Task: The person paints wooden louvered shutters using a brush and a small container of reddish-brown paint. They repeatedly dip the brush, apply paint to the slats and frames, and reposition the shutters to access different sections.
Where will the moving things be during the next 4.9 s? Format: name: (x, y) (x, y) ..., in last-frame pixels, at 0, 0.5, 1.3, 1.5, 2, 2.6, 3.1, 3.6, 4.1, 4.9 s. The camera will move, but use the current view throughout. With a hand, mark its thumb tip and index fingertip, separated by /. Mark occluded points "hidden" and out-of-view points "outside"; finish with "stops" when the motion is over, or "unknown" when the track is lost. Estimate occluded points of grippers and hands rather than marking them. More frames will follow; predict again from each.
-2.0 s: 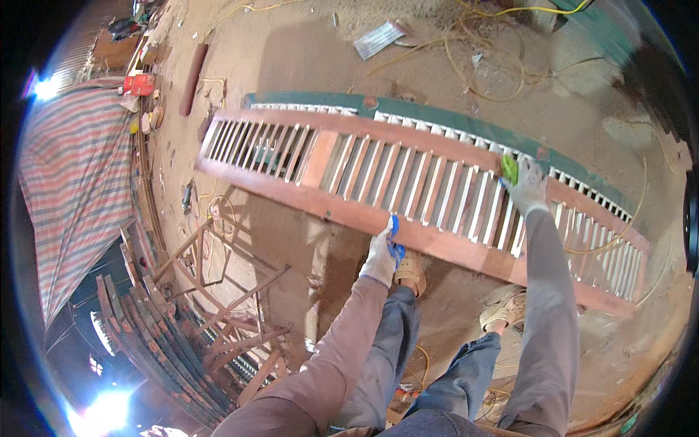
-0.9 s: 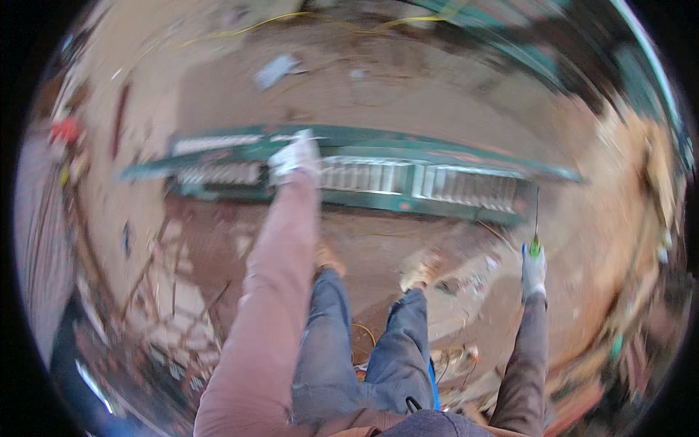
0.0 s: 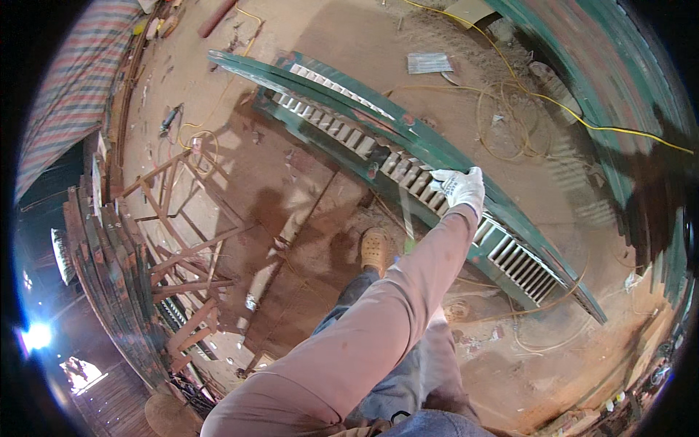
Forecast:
brown louvered shutter with green edges: (437, 158) (416, 158) (464, 220) (462, 220) (445, 228) (417, 223) (400, 211) (387, 237) (366, 290) (356, 298)
green-handled screwdriver: (410, 238) (471, 248) (538, 376) (548, 386) (470, 331) (470, 331) (470, 331) (470, 331) hidden hidden
left hand: (474, 169)/(429, 175) (462, 169)/(423, 177) (451, 186)/(401, 192) (439, 183)/(395, 188) (417, 209)/(383, 212) (396, 235)/(398, 233) (401, 241)/(399, 237) (417, 283)/(407, 279) (422, 392)/(417, 390) (253, 436)/(244, 359)
right hand: (412, 265)/(415, 256) (449, 271)/(467, 245) (537, 376)/(532, 381) (541, 379)/(543, 388) (492, 299)/(510, 271) (471, 293)/(487, 269) (479, 249)/(483, 251) (482, 302)/(486, 309) (465, 318)/(458, 332) (503, 339)/(498, 354)

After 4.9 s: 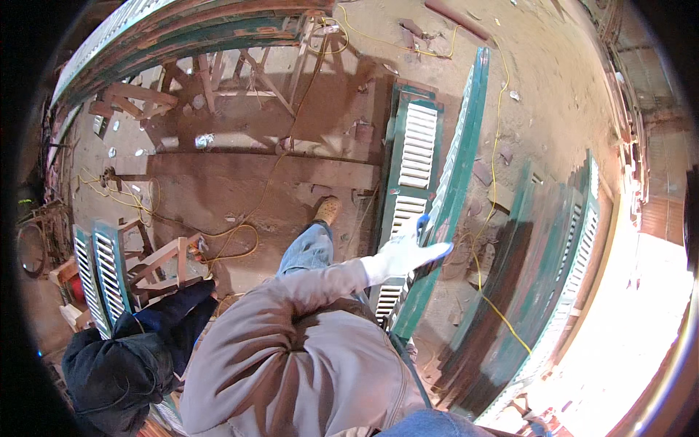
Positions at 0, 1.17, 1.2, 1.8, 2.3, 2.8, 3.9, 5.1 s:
brown louvered shutter with green edges: (437, 240) (458, 71) (460, 70) (452, 6) outside outside outside outside
left hand: (444, 255)/(425, 219) (461, 25)/(440, 28) (461, 21)/(441, 25) outside outside outside outside outside
right hand: (413, 320)/(401, 329) (470, 137)/(462, 150) (472, 132)/(464, 144) (478, 42)/(476, 51) outside/(471, 4) outside outside outside

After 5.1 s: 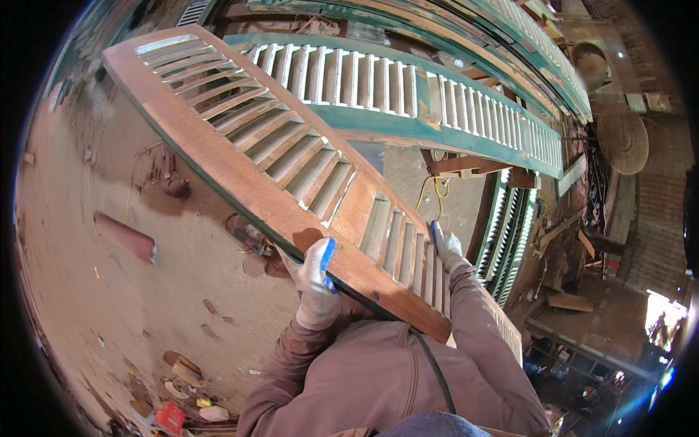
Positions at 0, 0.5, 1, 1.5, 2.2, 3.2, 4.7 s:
brown louvered shutter with green edges: (382, 235) (407, 200) (422, 157) (419, 141) (407, 113) (406, 135) (451, 119)
left hand: (340, 260)/(330, 243) (349, 242)/(335, 228) (430, 221)/(429, 199) (447, 183)/(450, 177) (449, 145)/(450, 150) (401, 161)/(402, 152) (449, 142)/(434, 124)
right hand: (433, 233)/(435, 224) (461, 173)/(461, 174) (476, 120)/(474, 118) (463, 98)/(460, 93) (455, 84)/(450, 75) (456, 90)/(446, 80) (525, 138)/(530, 139)

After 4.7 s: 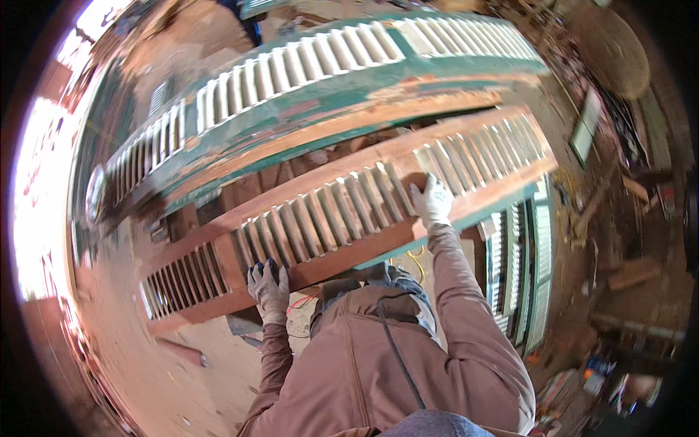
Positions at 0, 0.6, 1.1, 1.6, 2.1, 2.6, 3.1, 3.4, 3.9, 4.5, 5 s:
brown louvered shutter with green edges: (322, 219) (338, 210) stops
metal bowl of reddish-brown paste: (96, 194) (96, 194) (103, 186) (250, 214) (481, 190) (528, 173) (543, 169) (550, 159) (549, 153) (546, 153) (500, 158)
yellow-handled putty knife: hidden hidden hidden (250, 243) (472, 218) (519, 204) (556, 170) (561, 158) (560, 154) (558, 150) (569, 147)
left hand: (286, 269)/(269, 260) (112, 206)/(117, 200) (126, 184)/(131, 181) (228, 255)/(235, 252) (454, 226)/(459, 223) (508, 209)/(491, 185) (530, 198)/(506, 171) (543, 195)/(518, 173) (544, 189)/(516, 171) (537, 184)/(507, 161) (494, 187)/(473, 176)
right hand: (417, 189)/(432, 180) (454, 251)/(472, 239) (423, 357)/(437, 357) (443, 301)/(458, 291) (492, 261)/(509, 219) (522, 230)/(521, 201) (544, 168)/(543, 159) (551, 159)/(552, 157) (551, 160)/(549, 152) (553, 158)/(546, 153) (560, 150)/(554, 141)

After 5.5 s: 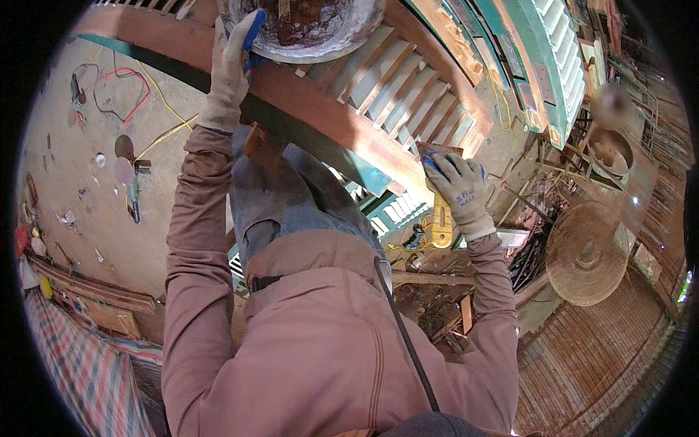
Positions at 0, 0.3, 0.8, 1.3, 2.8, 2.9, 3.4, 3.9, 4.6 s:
metal bowl of reddish-brown paste: (304, 16) (309, 23) (309, 30) (311, 30) (304, 17) (304, 20) (303, 18) (287, 5) (437, 129)
yellow-handled putty knife: (441, 197) (450, 201) (457, 190) (464, 174) (457, 184) (452, 185) (457, 179) (476, 198) (471, 153)
left hand: (247, 41)/(254, 13) (242, 50)/(241, 18) (235, 48)/(237, 20) (235, 48)/(234, 20) (244, 44)/(250, 10) (242, 45)/(246, 12) (246, 47)/(242, 13) (231, 54)/(231, 28) (394, 162)/(383, 87)
right hand: (432, 180)/(428, 164) (442, 186)/(439, 176) (442, 178)/(436, 169) (444, 162)/(437, 154) (441, 169)/(438, 162) (440, 169)/(436, 162) (441, 166)/(431, 159) (473, 184)/(478, 173) (451, 148)/(461, 142)

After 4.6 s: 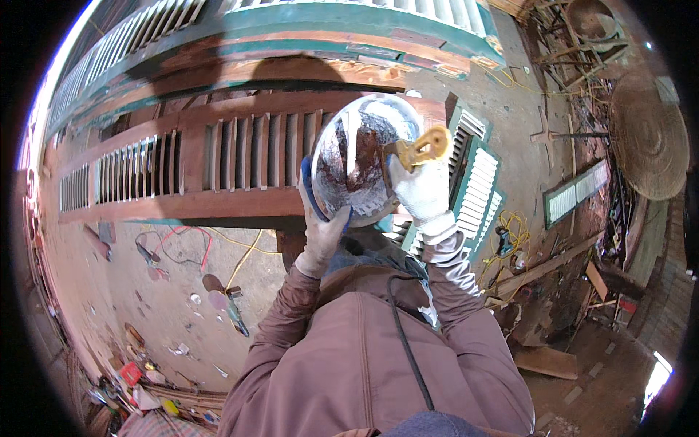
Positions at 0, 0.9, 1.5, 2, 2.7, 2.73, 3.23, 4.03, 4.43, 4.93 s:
metal bowl of reddish-brown paste: (366, 160) (279, 160) (244, 167) (242, 165) (242, 166) (242, 167) (242, 168) (238, 162) stops
yellow-handled putty knife: (415, 152) (479, 165) (454, 146) (450, 142) (443, 147) (440, 150) (477, 212) (447, 232) (447, 231) (455, 222)
left hand: (347, 207)/(307, 164) (273, 214)/(269, 202) (234, 218)/(237, 207) (230, 218)/(234, 206) (228, 216)/(231, 205) (228, 217)/(231, 206) (229, 216)/(230, 207) (220, 210)/(224, 198) stops
right hand: (392, 162)/(403, 150) (464, 157)/(465, 143) (445, 136)/(439, 126) (442, 133)/(436, 124) (439, 137)/(433, 125) (437, 140)/(430, 127) (469, 199)/(466, 188) (439, 215)/(442, 199) (436, 213)/(435, 198) (443, 210)/(439, 196)

